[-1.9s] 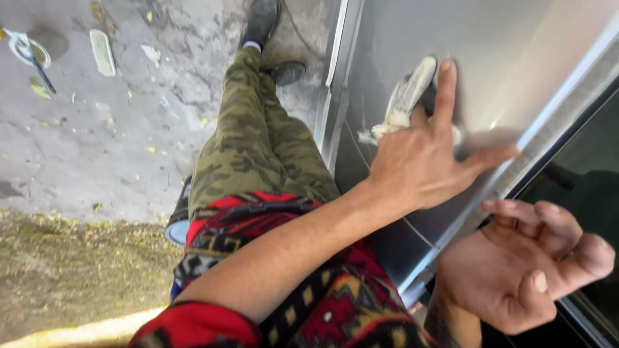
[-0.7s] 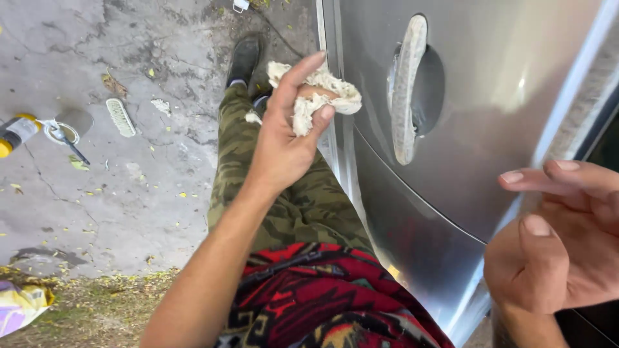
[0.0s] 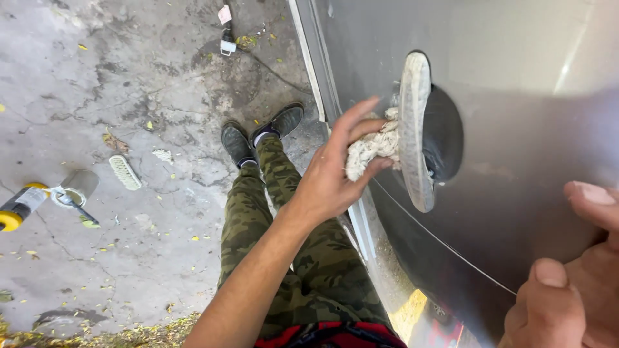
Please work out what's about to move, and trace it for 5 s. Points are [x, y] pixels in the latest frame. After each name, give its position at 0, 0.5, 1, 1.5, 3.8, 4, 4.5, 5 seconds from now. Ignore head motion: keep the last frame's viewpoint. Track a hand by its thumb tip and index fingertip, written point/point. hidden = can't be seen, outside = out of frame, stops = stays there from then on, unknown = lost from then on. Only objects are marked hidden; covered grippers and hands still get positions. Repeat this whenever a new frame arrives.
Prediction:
white cotton rag: [375, 147] [369, 129] [381, 151] [374, 150] [386, 161] [392, 144] [374, 125] [367, 158]
left hand: [389, 166]/[378, 111] [382, 144]/[390, 122] [390, 151]/[397, 133] [393, 151]/[393, 132] [406, 141]/[397, 140] [405, 142]/[401, 140] [389, 133]/[394, 121] [385, 156]/[373, 144]
right hand: [543, 283]/[574, 209] [549, 291]/[604, 226] [557, 294]/outside [555, 289]/[576, 211] [550, 274]/[561, 268] [548, 263]/[553, 275] [541, 269]/[551, 279] [507, 232]/[500, 220]

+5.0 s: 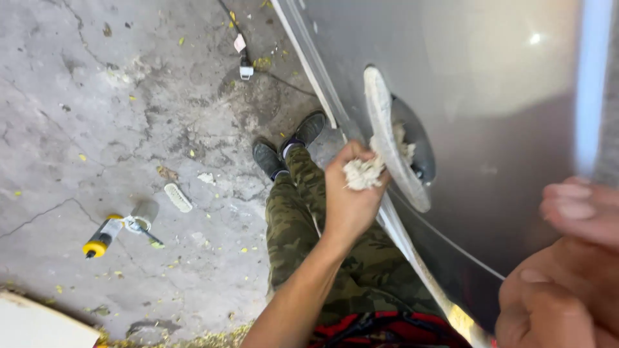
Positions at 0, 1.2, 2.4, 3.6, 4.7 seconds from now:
white cotton rag: [368, 171] [365, 171] [300, 170] [424, 138] [444, 149]
left hand: [385, 167]/[370, 158] [377, 173]/[374, 163] [320, 177]/[303, 162] [338, 234]/[357, 223] [338, 220]/[339, 219]
right hand: [549, 230]/[540, 218] [544, 288]/outside [513, 251]/[509, 277] [442, 151]/[430, 137] [505, 131]/[426, 130]

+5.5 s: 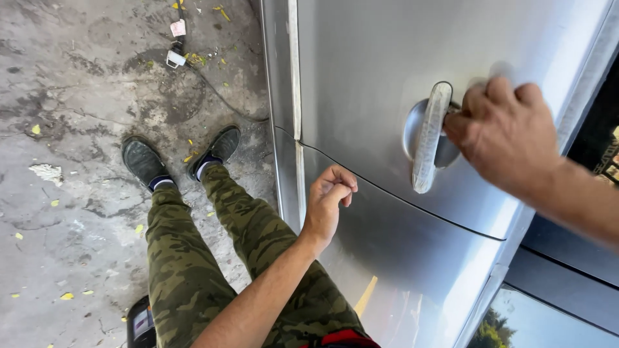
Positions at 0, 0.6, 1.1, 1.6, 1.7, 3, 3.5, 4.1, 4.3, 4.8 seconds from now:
white cotton rag: hidden hidden [445, 125] hidden hidden [405, 250] [320, 242] [271, 295] [181, 311] outside
left hand: [345, 189]/[353, 188] [367, 179]/[375, 180] [389, 140]/[399, 118] [372, 137]/[381, 121] [368, 136]/[377, 121] [351, 206]/[361, 202] [330, 236]/[327, 214] [243, 286]/[254, 277] [120, 290]/[137, 279] outside
right hand: [460, 143]/[457, 124] [459, 135]/[450, 115] [451, 153]/[448, 133] [455, 134]/[467, 123] [453, 129]/[465, 117] [405, 259]/[398, 250] [329, 223]/[314, 218] [268, 296]/[267, 275] [178, 308]/[177, 293] outside

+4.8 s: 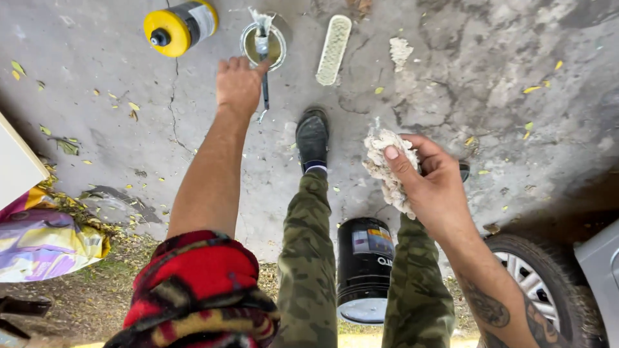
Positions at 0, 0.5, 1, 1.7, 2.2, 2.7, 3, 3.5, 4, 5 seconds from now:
white cotton rag: [389, 166] [303, 101] [317, 82] [290, 75] [281, 69] [359, 162] [420, 271] outside outside outside
black-handled brush with white wrapped tip: [263, 56] [263, 56] [260, 47] [262, 45] [264, 44] [264, 62] [546, 229] outside outside outside
left hand: [248, 82]/[263, 63] [234, 65]/[249, 58] [261, 67]/[275, 56] [257, 36]/[250, 33] [260, 33]/[255, 31] [227, 56]/[247, 59] [482, 236]/[490, 213] outside outside outside
right hand: [391, 154]/[390, 145] [307, 85]/[309, 81] [326, 63]/[325, 63] [301, 59]/[297, 59] [298, 60]/[291, 58] [377, 146]/[372, 141] [436, 264]/[423, 252] outside outside outside

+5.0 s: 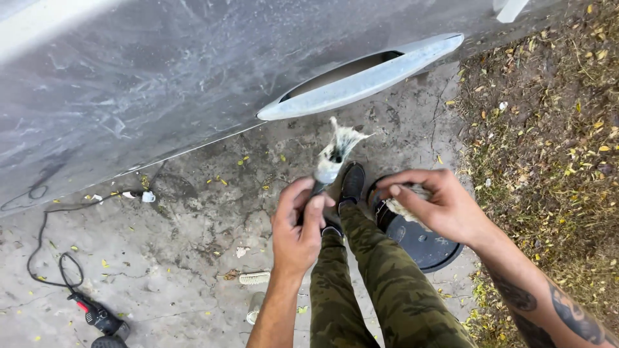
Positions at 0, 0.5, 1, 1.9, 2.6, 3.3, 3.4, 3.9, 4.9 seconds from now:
white cotton rag: [406, 203] [403, 222] [415, 235] [287, 336] [298, 288] [299, 247] [357, 170] [410, 87] [365, 63]
black-handled brush with white wrapped tip: [325, 176] [336, 121] [348, 240] [278, 332] [262, 317] hidden hidden hidden hidden
left hand: [316, 203]/[309, 183] [341, 137]/[322, 121] [346, 270]/[339, 250] [281, 334]/[280, 331] [270, 310]/[265, 318] [311, 269]/[290, 246] [379, 188]/[347, 175] [387, 72]/[379, 82] [344, 54]/[330, 55]
right hand: [394, 196]/[376, 192] [395, 213]/[378, 210] [410, 220]/[392, 229] [276, 332]/[273, 320] [295, 290]/[288, 275] [309, 247]/[303, 241] [372, 170]/[364, 165] [486, 111]/[459, 96] [505, 47]/[459, 22]

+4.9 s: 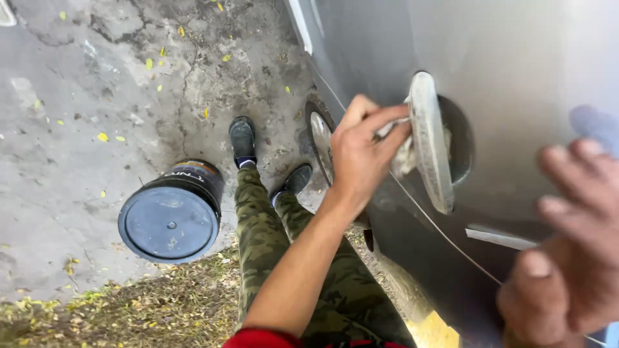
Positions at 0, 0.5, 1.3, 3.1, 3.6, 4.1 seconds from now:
white cotton rag: [402, 153] [418, 194] [404, 162] [405, 133] [407, 143] [413, 172]
left hand: [410, 135]/[410, 123] [419, 155]/[419, 139] [414, 133]/[411, 120] [415, 116]/[414, 104] [419, 118]/[419, 103] [427, 158]/[427, 142]
right hand: [517, 255]/[517, 227] [585, 199]/[603, 125] outside [560, 254]/[550, 172] [556, 254]/[541, 161] [589, 248]/[583, 169]

